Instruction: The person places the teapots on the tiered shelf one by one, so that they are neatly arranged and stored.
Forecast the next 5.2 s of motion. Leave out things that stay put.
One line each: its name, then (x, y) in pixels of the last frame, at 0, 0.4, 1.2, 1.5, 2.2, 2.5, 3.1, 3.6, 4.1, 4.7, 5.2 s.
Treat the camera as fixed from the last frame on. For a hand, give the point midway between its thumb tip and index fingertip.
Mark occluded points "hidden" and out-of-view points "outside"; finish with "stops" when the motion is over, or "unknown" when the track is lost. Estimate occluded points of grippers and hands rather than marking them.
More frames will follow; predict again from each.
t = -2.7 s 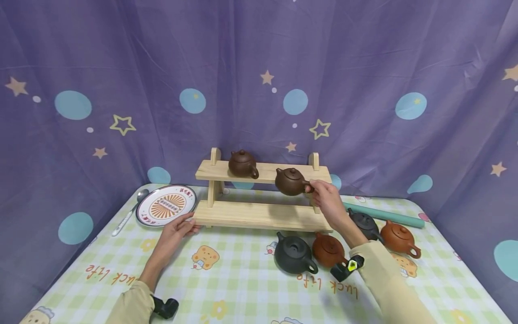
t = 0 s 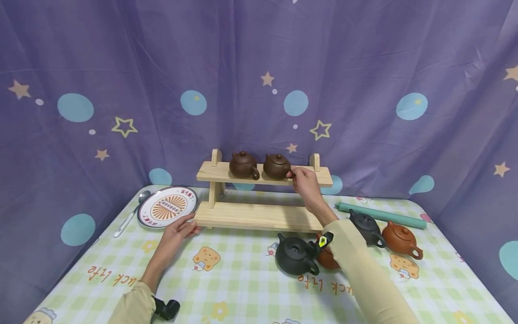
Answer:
right hand: (284, 172) (282, 172) (280, 171) (281, 171) (292, 173) (301, 181) (318, 199) (328, 212) (336, 222) (344, 236) (347, 248)

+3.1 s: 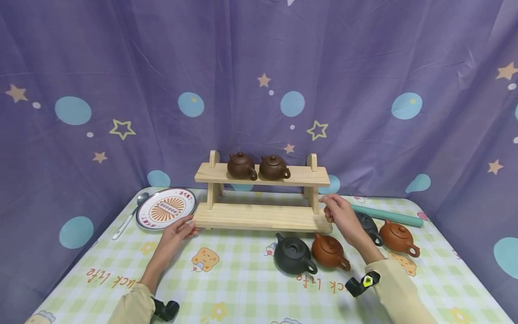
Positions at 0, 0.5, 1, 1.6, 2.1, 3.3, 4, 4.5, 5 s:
right hand: (316, 199) (326, 211) (333, 221) (342, 235) (345, 247) (341, 259) (337, 262) stops

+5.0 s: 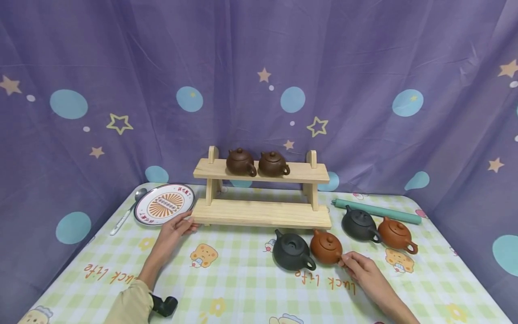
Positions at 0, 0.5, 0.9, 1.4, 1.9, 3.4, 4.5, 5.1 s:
orange-red clay teapot: (326, 248) (327, 248) (326, 248) (326, 249) (327, 244) (326, 228) (326, 218) (325, 211)
right hand: (334, 259) (336, 259) (338, 258) (338, 257) (341, 253) (340, 236) (340, 226) (338, 220)

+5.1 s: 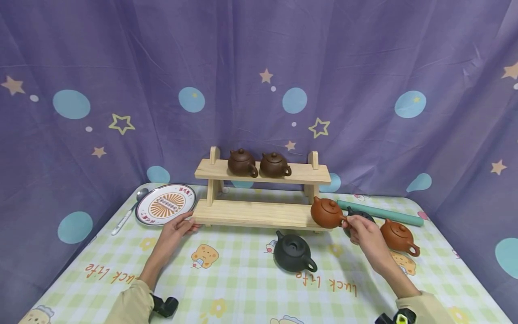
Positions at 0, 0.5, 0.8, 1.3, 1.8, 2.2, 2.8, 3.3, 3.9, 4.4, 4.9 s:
orange-red clay teapot: (326, 212) (325, 205) (322, 201) (322, 191) (320, 183) (317, 180) (313, 173) (308, 169) (305, 168) stops
right hand: (340, 221) (338, 213) (335, 209) (333, 199) (330, 191) (328, 187) (323, 179) (317, 175) (315, 174) (313, 173) (311, 170)

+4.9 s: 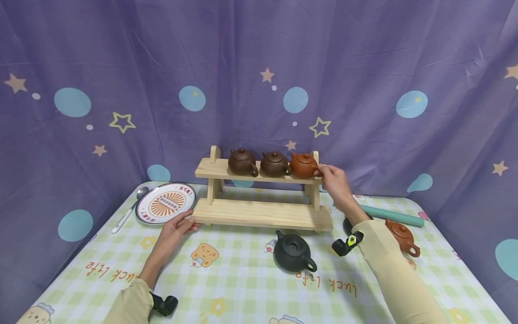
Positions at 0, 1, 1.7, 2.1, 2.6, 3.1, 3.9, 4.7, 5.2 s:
right hand: (312, 170) (311, 168) (319, 168) (322, 176) (324, 194) (322, 209) (320, 235) (315, 251) (312, 256)

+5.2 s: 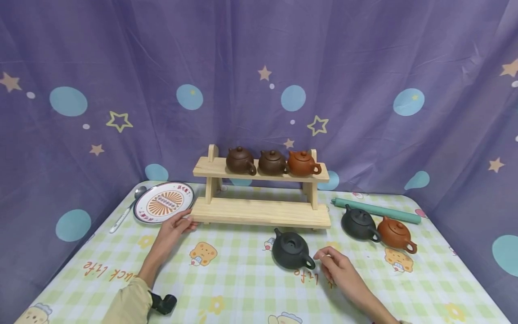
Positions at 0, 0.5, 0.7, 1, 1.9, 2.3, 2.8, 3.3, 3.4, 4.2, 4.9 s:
right hand: (310, 254) (304, 257) (303, 258) (302, 259) (300, 261) (301, 259) (301, 258) (302, 257) (302, 257) (301, 255) (296, 251)

